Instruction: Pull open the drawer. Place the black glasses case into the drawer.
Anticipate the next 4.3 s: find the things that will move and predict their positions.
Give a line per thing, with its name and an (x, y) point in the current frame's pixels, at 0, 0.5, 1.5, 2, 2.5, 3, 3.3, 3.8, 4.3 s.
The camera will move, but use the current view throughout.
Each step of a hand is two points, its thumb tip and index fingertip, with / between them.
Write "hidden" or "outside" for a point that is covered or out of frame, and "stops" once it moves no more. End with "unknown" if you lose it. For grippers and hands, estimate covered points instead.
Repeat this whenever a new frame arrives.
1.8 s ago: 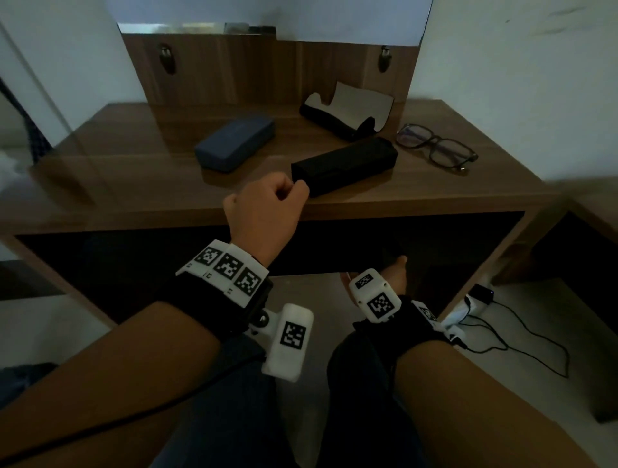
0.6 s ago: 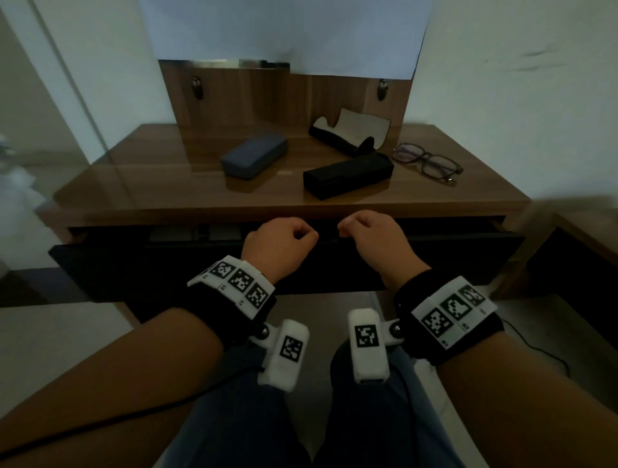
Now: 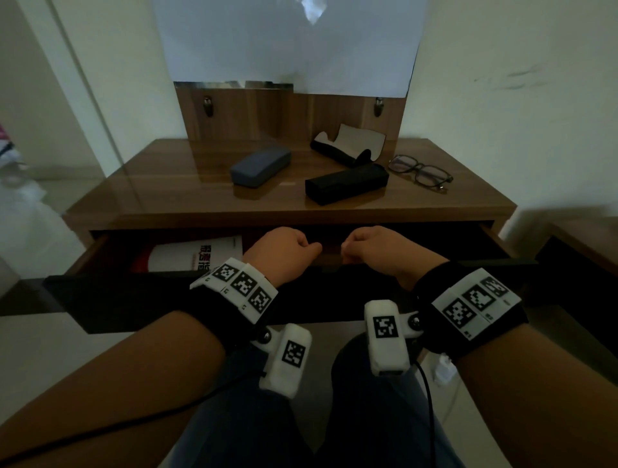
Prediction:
wooden drawer with black front: (311, 294) (319, 324) (324, 348) stops
black glasses case: (347, 182) (347, 182) (347, 182) (348, 179) (346, 182) (351, 199) (344, 221) (330, 247) (330, 243)
left hand: (320, 242)/(308, 261) (314, 270)/(315, 280) (320, 208)/(301, 187) (337, 194)/(314, 177) (330, 200)/(319, 184) (322, 209)/(310, 200) (308, 227)/(300, 213) (301, 245)/(287, 249) (308, 239)/(297, 247)
right hand: (340, 243)/(339, 255) (339, 267)/(343, 279) (353, 180)/(354, 187) (386, 170)/(389, 159) (377, 168)/(377, 175) (386, 183)/(390, 192) (382, 201)/(389, 217) (362, 238)/(372, 249) (351, 236)/(361, 245)

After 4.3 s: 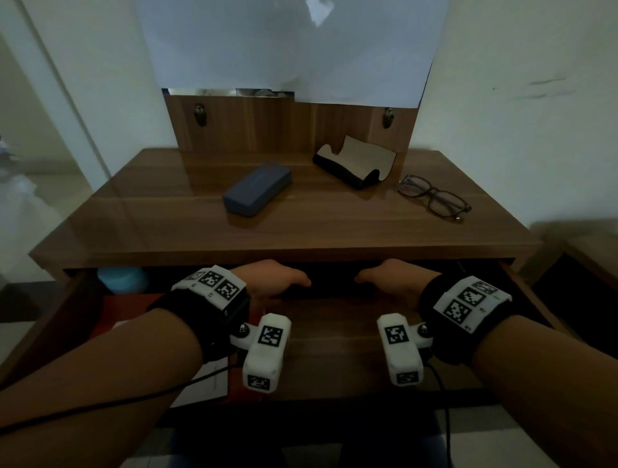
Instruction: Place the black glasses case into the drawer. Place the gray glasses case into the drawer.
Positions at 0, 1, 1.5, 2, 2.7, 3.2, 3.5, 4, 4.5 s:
gray glasses case: (258, 189) (258, 189) (269, 179) (259, 188) (315, 200) (334, 231) (341, 266) (333, 306) (332, 314)
left hand: (309, 278)/(296, 283) (326, 240)/(325, 245) (294, 196)/(275, 178) (269, 207)/(231, 188) (303, 221)/(286, 191) (311, 249)/(303, 216) (314, 283)/(304, 260) (297, 331)/(297, 290) (300, 325)/(299, 292)
right hand: (357, 276)/(368, 281) (364, 244)/(360, 253) (367, 201)/(362, 206) (353, 193)/(347, 198) (357, 178)/(357, 193) (365, 211)/(365, 231) (367, 250)/(378, 265) (361, 293)/(375, 304) (366, 306)/(377, 309)

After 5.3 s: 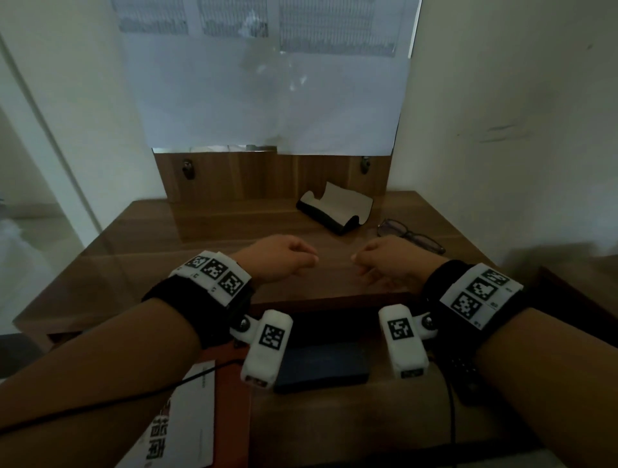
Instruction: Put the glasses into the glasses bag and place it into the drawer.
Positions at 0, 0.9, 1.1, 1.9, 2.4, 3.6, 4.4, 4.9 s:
black glasses bag with beige lining: (334, 208) (333, 206) (332, 206) (307, 216) (311, 217) (309, 217) (303, 212) (308, 218)
dark-framed glasses: (409, 234) (409, 234) (409, 234) (409, 234) (403, 235) (327, 199) (309, 215) (304, 223)
left hand: (320, 256)/(320, 255) (317, 211)/(317, 215) (317, 217)/(316, 219) (311, 213)/(309, 214) (309, 215)/(306, 213) (310, 217)/(309, 209) (309, 217)/(310, 208) (298, 219)/(301, 213)
right hand: (351, 256)/(351, 263) (344, 216)/(354, 216) (345, 218)/(354, 217) (336, 225)/(342, 225) (387, 218)/(404, 223) (328, 191)/(331, 193) (319, 199)/(317, 206) (339, 205)/(338, 214)

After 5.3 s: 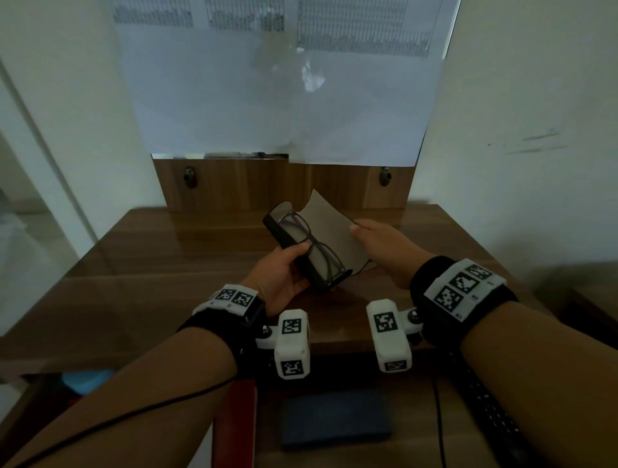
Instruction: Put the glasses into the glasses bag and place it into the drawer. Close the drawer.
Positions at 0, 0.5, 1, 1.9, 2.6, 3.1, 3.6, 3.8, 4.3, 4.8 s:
wooden drawer with black front: (338, 458) (338, 458) (338, 458) (338, 458) (338, 458) (338, 458) outside outside (318, 459) (317, 390)
black glasses bag with beige lining: (318, 241) (308, 243) (306, 251) (351, 393) outside outside outside outside outside hidden
left hand: (307, 244)/(308, 234) (305, 237)/(319, 237) (311, 249)/(318, 247) (298, 347)/(298, 355) outside outside outside outside outside (304, 399)/(307, 414)
right hand: (351, 223)/(339, 230) (321, 249)/(315, 224) (316, 280)/(318, 240) (402, 413)/(375, 379) (387, 467)/(375, 445) outside outside outside outside (347, 399)/(369, 414)

